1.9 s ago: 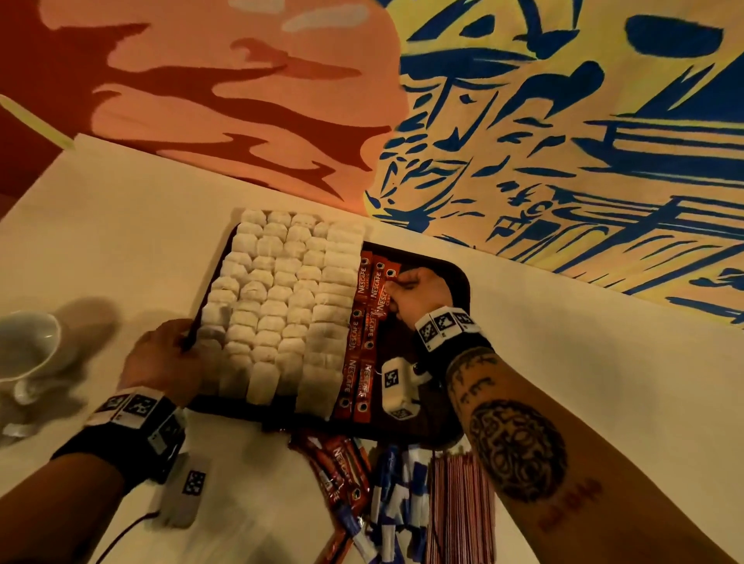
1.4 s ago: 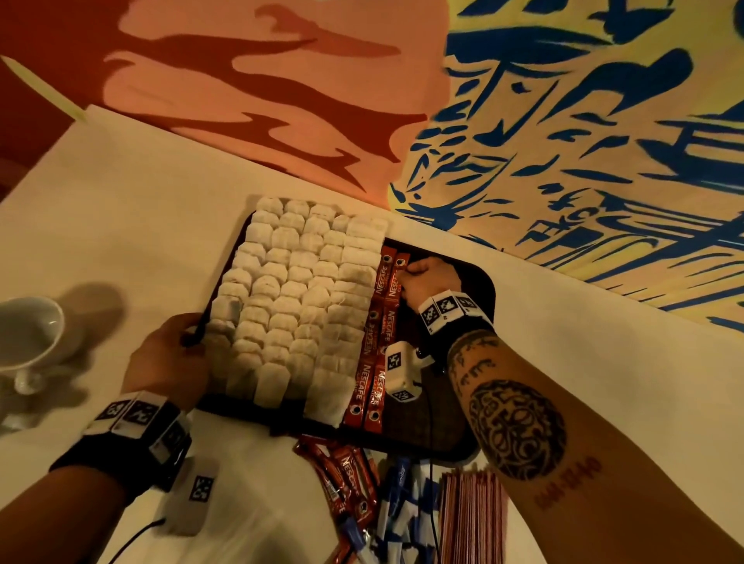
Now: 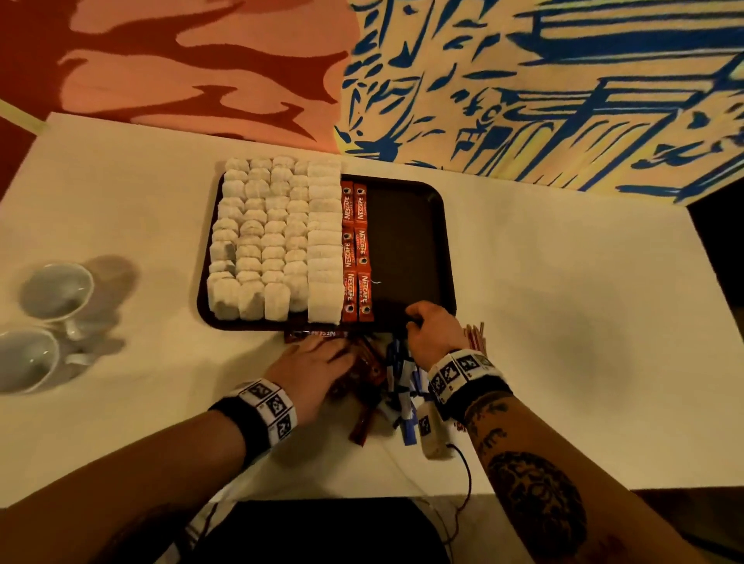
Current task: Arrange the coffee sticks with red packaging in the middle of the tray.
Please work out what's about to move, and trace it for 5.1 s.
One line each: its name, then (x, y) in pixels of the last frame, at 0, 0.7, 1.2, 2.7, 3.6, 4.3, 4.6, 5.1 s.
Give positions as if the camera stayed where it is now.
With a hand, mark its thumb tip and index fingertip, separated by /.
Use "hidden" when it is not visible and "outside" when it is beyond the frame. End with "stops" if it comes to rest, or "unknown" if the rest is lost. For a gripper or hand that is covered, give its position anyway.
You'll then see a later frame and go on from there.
red Nescafe coffee stick: hidden hidden hidden hidden (362, 265) (361, 241) (352, 247) (350, 247)
red Nescafe coffee stick: hidden hidden hidden (332, 233) (323, 246) (295, 250) (285, 255) (301, 246)
red Nescafe coffee stick: (316, 335) (244, 340) (232, 331) stops
left hand: (331, 383)/(358, 346) (304, 389)/(309, 346) (294, 371)/(295, 361) (362, 231)/(351, 271) (349, 260)/(344, 272) (314, 255)/(311, 269) (307, 261)/(305, 277) (316, 254)/(312, 270)
right hand: (411, 323)/(407, 310) (415, 320)/(406, 313) (412, 319)/(404, 313) (359, 281)/(360, 266) (380, 248)/(382, 238) (358, 239)/(368, 236) (347, 244)/(356, 243) (349, 241)/(356, 243)

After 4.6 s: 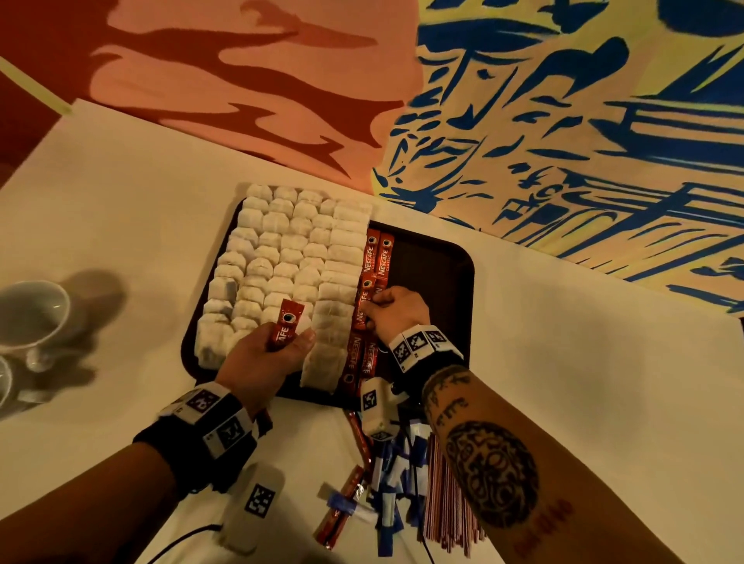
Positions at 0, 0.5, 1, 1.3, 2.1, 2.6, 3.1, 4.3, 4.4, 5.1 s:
red Nescafe coffee stick: (286, 326) (306, 318) (354, 322) (368, 330) (381, 306) stops
red Nescafe coffee stick: hidden hidden hidden hidden hidden hidden hidden (361, 358) (354, 373) (371, 368)
left hand: (311, 327)/(306, 342) (322, 322)/(315, 335) (349, 330)/(353, 345) (357, 341)/(361, 352) (304, 332)/(318, 340) (316, 326)/(327, 335) (305, 318)/(327, 323) (325, 331)/(337, 345) (337, 340)/(345, 356) (304, 360)/(313, 359)
right hand: (360, 301)/(371, 301) (363, 299)/(371, 302) (361, 301)/(356, 306) (365, 326)/(367, 330) (379, 295)/(391, 295) (375, 295)/(386, 295) (391, 281)/(395, 294) (366, 376)/(360, 347) (350, 397)/(343, 357) (361, 374)/(374, 368)

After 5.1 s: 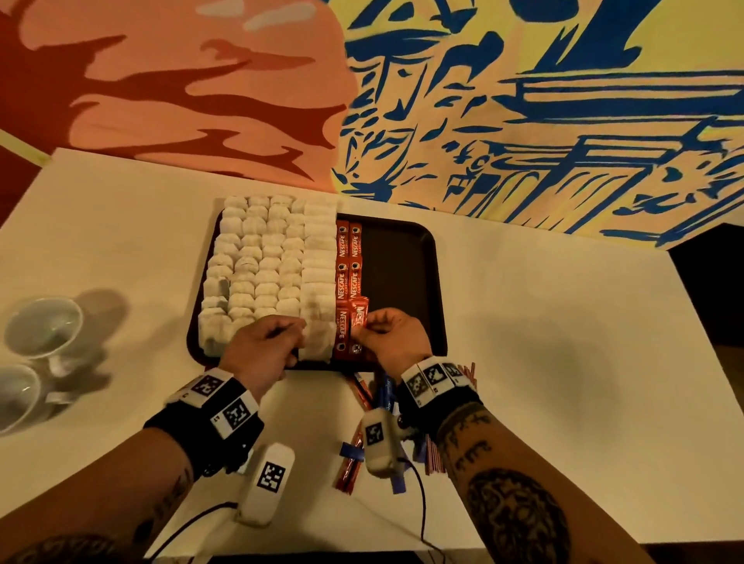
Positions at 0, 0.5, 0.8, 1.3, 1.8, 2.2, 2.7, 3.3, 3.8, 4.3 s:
red Nescafe coffee stick: hidden hidden hidden hidden hidden hidden hidden hidden (330, 331) (329, 305)
red Nescafe coffee stick: (226, 357) (226, 357) (236, 373) hidden hidden hidden hidden hidden hidden hidden
left hand: (298, 324)/(305, 322) (229, 362)/(233, 363) (223, 393)/(227, 379) (259, 404)/(265, 383) (345, 410)/(364, 387) (336, 417)/(346, 397) (368, 459)/(347, 437) (324, 428)/(319, 416) (350, 338)/(356, 330) (354, 313)/(352, 314)
right hand: (350, 332)/(359, 325) (333, 326)/(349, 319) (333, 326)/(349, 323) (370, 329)/(379, 335) (405, 351)/(403, 346) (401, 352)/(402, 349) (393, 381)/(406, 370) (384, 411)/(398, 374) (368, 329)/(366, 315) (356, 291)/(358, 293)

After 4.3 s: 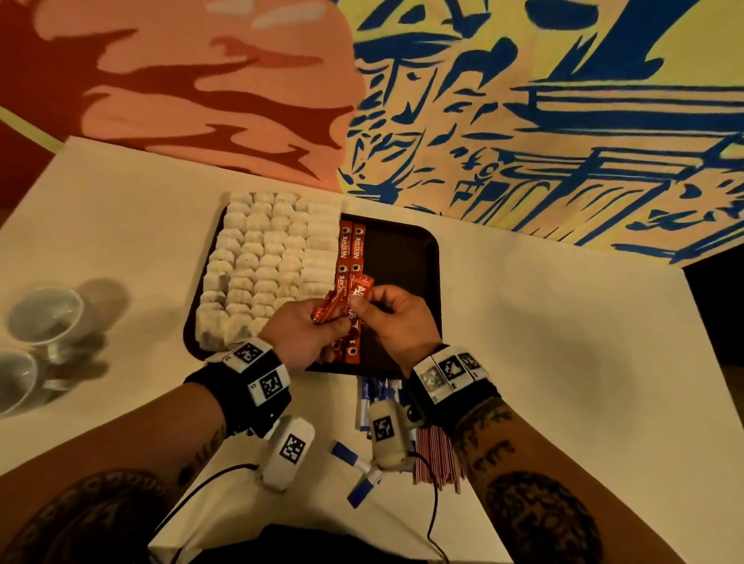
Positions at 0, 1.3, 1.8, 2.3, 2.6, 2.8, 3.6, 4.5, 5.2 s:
red Nescafe coffee stick: (358, 298) (383, 320) (353, 331) stops
red Nescafe coffee stick: hidden hidden hidden hidden hidden hidden (345, 286) (337, 269) (348, 239)
red Nescafe coffee stick: (324, 309) (279, 321) (269, 319) (274, 314) (279, 302) (287, 302) (308, 292) (310, 253) (279, 266)
left hand: (349, 319)/(346, 320) (304, 317)/(298, 335) (293, 314)/(289, 329) (296, 309)/(292, 321) (291, 298)/(296, 307) (303, 300)/(312, 312) (336, 286)/(335, 298) (338, 254)/(335, 260) (290, 253)/(295, 270)
right hand: (352, 297)/(354, 299) (382, 317)/(381, 323) (353, 326)/(362, 320) (356, 321)/(362, 317) (354, 321)/(361, 319) (358, 302)/(361, 305) (346, 283)/(347, 273) (339, 281)/(340, 279) (343, 238)/(355, 239)

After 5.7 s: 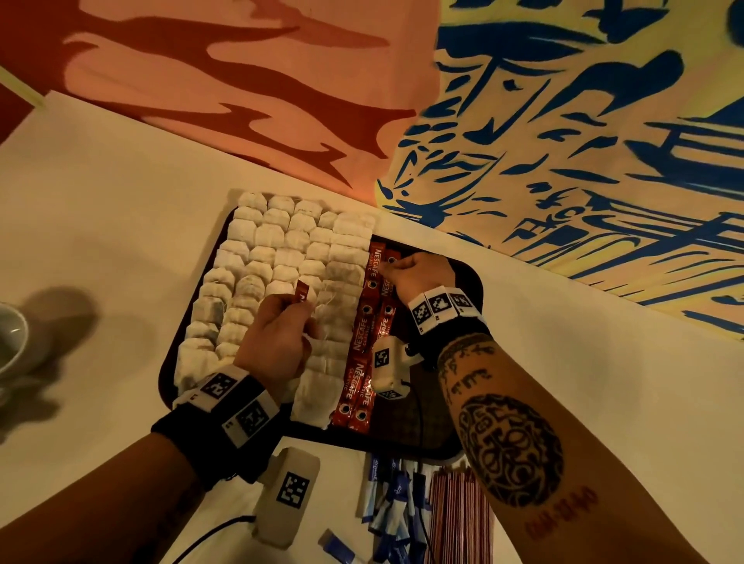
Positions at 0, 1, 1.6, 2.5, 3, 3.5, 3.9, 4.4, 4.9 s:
red Nescafe coffee stick: (300, 297) (408, 305) (390, 272) stops
red Nescafe coffee stick: hidden hidden hidden (398, 329) (406, 324) (410, 326) (409, 329) (398, 337) (377, 336)
left hand: (307, 296)/(313, 302) (325, 369)/(337, 375) (269, 363)/(279, 349) (280, 371)/(289, 353) (272, 338)/(280, 331) (165, 356)/(177, 334) stops
right hand: (378, 258)/(392, 269) (391, 308)/(403, 310) (383, 270)/(397, 272) (395, 317)/(409, 310) (407, 326)/(418, 328) (413, 331)/(418, 341) (405, 344)/(421, 352) (388, 340)/(399, 358) (366, 334)/(380, 340)

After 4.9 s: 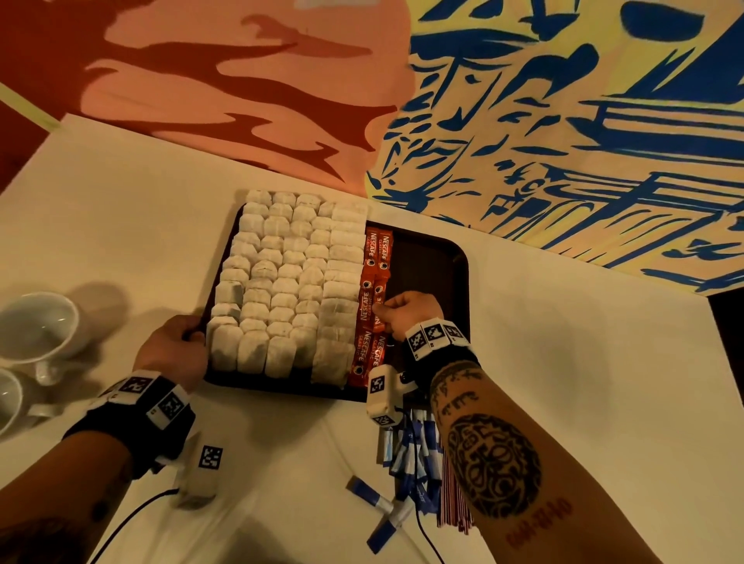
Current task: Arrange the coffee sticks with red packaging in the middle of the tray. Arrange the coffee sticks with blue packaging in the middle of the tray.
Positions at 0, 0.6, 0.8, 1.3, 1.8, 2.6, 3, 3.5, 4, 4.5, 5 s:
red Nescafe coffee stick: hidden (405, 263) (405, 263) (409, 260) (394, 252) (386, 254) (392, 260) stops
bunch of blue coffee sticks: hidden hidden (389, 436) (389, 436) (389, 436) (389, 436) (389, 436) (389, 436) (392, 426) (362, 410) (383, 351)
left hand: (194, 336)/(199, 320) (196, 336)/(199, 320) (197, 335)/(199, 319) (197, 333)/(198, 320) (197, 336)/(199, 322) (197, 335)/(198, 320) (200, 333)/(202, 319) (225, 394)/(212, 404) (418, 453)/(381, 415) (360, 411)/(364, 411) (391, 330)/(403, 344)
right hand: (370, 304)/(383, 309) (380, 302)/(392, 306) (404, 299)/(413, 299) (399, 277)/(407, 276) (385, 263)/(397, 264) (390, 250)/(394, 257) (420, 265)/(420, 278) (457, 398)/(453, 394) (427, 456)/(412, 445) (448, 439)/(430, 429) (424, 365)/(414, 359)

